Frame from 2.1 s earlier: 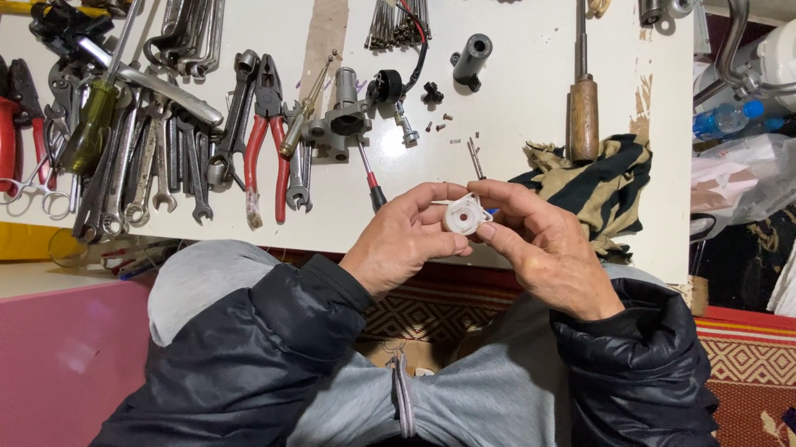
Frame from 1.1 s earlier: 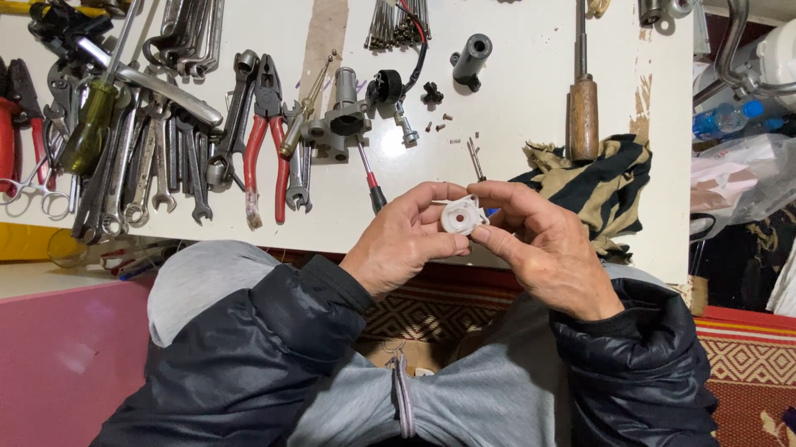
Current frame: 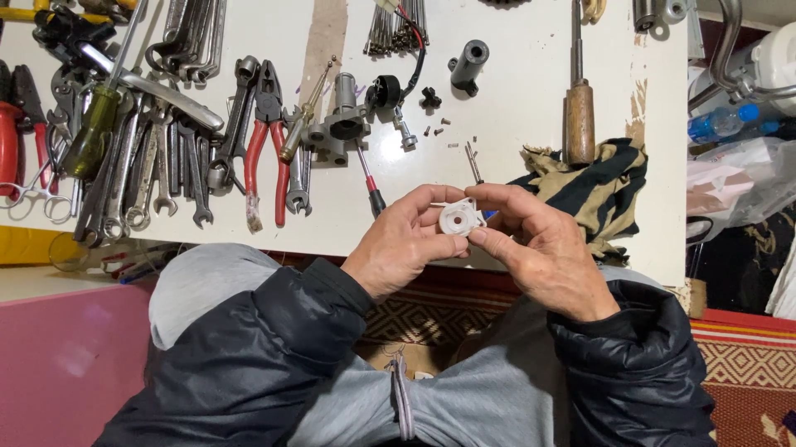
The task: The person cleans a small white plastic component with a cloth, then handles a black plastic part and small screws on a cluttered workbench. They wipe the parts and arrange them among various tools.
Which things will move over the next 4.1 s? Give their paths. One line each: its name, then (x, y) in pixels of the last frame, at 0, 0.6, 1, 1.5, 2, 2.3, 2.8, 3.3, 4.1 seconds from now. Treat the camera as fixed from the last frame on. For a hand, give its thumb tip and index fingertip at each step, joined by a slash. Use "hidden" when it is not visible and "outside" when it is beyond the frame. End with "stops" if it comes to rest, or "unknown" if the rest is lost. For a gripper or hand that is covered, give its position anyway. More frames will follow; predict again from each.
white round plastic component: (458, 220) (461, 218) (460, 218) (454, 227) (459, 242) (439, 259) (414, 282) (419, 290) (443, 199)
left hand: (469, 247)/(464, 198) (469, 244)/(465, 196) (471, 245)/(464, 197) (465, 251)/(457, 203) (444, 243)/(446, 228) (424, 241)/(441, 236) (397, 248)/(426, 246) (404, 259)/(428, 247) (438, 133)/(437, 104)
right hand: (480, 233)/(472, 195) (478, 233)/(474, 193) (478, 235)/(471, 195) (470, 251)/(465, 204) (462, 271)/(467, 224) (437, 283)/(427, 248) (409, 305)/(401, 267) (416, 329)/(413, 315) (453, 217)/(454, 220)

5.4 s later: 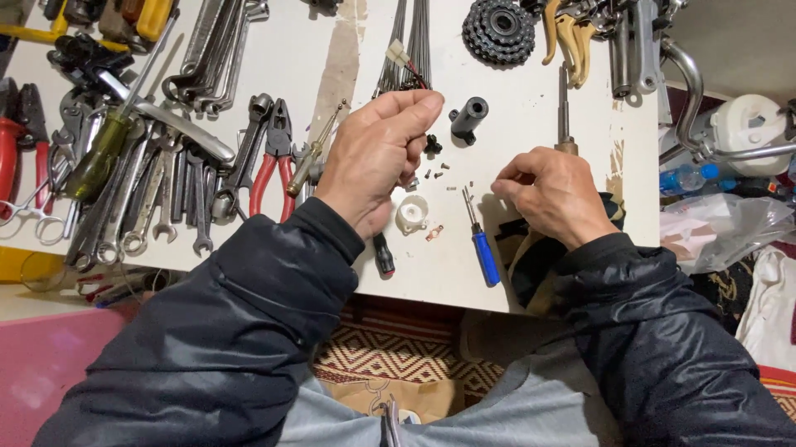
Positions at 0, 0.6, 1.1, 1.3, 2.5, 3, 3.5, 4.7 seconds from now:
small black plastic part: (432, 145) (432, 145) (432, 145) (429, 143) hidden hidden (316, 70) (304, 95)
left hand: (435, 101)/(437, 103) (423, 89)/(427, 86) (413, 75)/(418, 83) (408, 73)/(413, 78) (465, 145)/(462, 132) (389, 77)/(388, 77) (312, 44)/(317, 52) (316, 104)/(314, 91)
right hand: (500, 185)/(498, 181) (483, 177)/(483, 184) (441, 152)/(449, 147) (430, 152)/(445, 143) (460, 157)/(457, 150) (436, 171)/(438, 170) (394, 132)/(397, 128) (432, 116)/(424, 112)

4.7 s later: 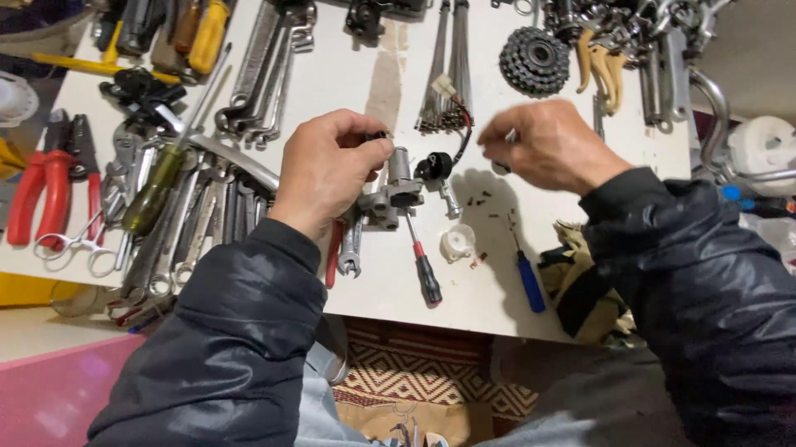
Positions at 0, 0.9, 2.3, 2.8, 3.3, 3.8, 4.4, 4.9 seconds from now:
small black plastic part: (373, 137) hidden (439, 161) (456, 174) (501, 166) (498, 157) (493, 135) (492, 140)
left hand: (386, 146)/(381, 131) (429, 163)/(429, 150) (444, 175)/(447, 152) (460, 188)/(466, 165) (509, 151)/(507, 165) (494, 149)/(505, 161) (493, 116)/(491, 131) (492, 120)/(484, 135)
right hand: (488, 152)/(479, 148) (517, 213)/(511, 206) (533, 206)/(533, 201) (544, 200)/(542, 195) (548, 188)/(540, 177) (566, 185)/(557, 172) (576, 227)/(544, 212) (556, 264)/(532, 270)

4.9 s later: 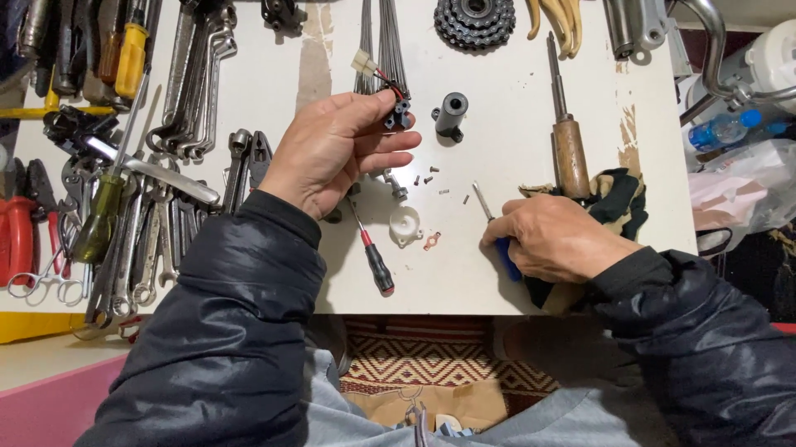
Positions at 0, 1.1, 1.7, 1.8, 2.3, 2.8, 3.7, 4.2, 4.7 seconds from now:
small black plastic part: (397, 115) (362, 132) hidden hidden hidden hidden hidden hidden hidden
black and tan striped cloth: (595, 223) (579, 257) (590, 247) (592, 241) (715, 148) (675, 170) (564, 235) stops
left hand: (388, 94)/(392, 111) (370, 110)/(374, 114) (389, 158)/(418, 167) (387, 161)/(416, 168) (391, 158)/(412, 159) (379, 142)/(391, 139) (338, 139)/(339, 152) (357, 178)/(352, 173) (381, 268)/(377, 247)
right hand: (522, 234)/(499, 244) (551, 200)/(533, 187) (595, 254)/(569, 237) (619, 239)/(595, 229) outside unknown

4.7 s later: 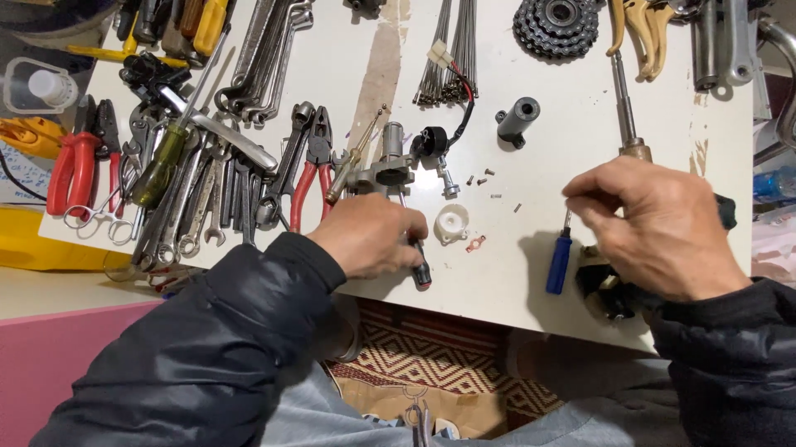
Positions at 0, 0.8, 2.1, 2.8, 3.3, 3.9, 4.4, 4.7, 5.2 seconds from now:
grey metal lock housing: (391, 164) (391, 164) (385, 154) (365, 143) (358, 144) (365, 141) (414, 172) (416, 176) (414, 194)
red and black screwdriver: (413, 241) (392, 244) stops
left hand: (422, 261)/(419, 240) (410, 269)/(400, 241) (366, 166)/(358, 175) (348, 149)/(349, 145) (339, 150)/(341, 143) (345, 150)/(348, 147) (393, 176)/(386, 188) (396, 190)/(387, 193) (412, 133)/(410, 156)
right hand: (573, 206)/(567, 196) (460, 233)/(444, 242) (430, 221)/(424, 231) (400, 199)/(399, 193) (401, 188)/(405, 185) (434, 177)/(433, 176) (521, 195)/(521, 193) (518, 193)/(517, 194) (556, 170)/(549, 163)

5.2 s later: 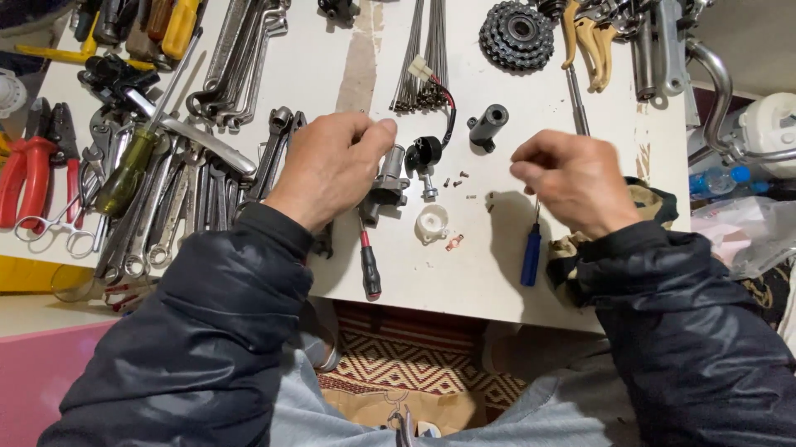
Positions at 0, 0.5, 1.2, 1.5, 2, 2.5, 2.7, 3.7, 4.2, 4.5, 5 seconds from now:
small black plastic part: hidden hidden (508, 191) (520, 195) (524, 195) (527, 197) (527, 197) (528, 200) (529, 197) (524, 197) (516, 197)
left hand: (389, 132)/(387, 155) (476, 171)/(465, 174) (526, 209)/(529, 169) (536, 215)/(530, 183) (538, 218)/(536, 188) (540, 221)/(540, 190) (539, 221)/(540, 190) (539, 223)/(542, 190) (544, 224)/(546, 188) (554, 199)/(565, 183) (531, 212)/(544, 174)
right hand: (521, 167)/(514, 161) (561, 180)/(557, 169) (550, 186)/(545, 171) (552, 191)/(553, 173) (553, 195)/(554, 178) (563, 193)/(564, 174) (562, 193)/(564, 175) (551, 201)/(557, 182) (549, 202)/(547, 188) (552, 199)/(546, 183) (557, 192)/(547, 177)

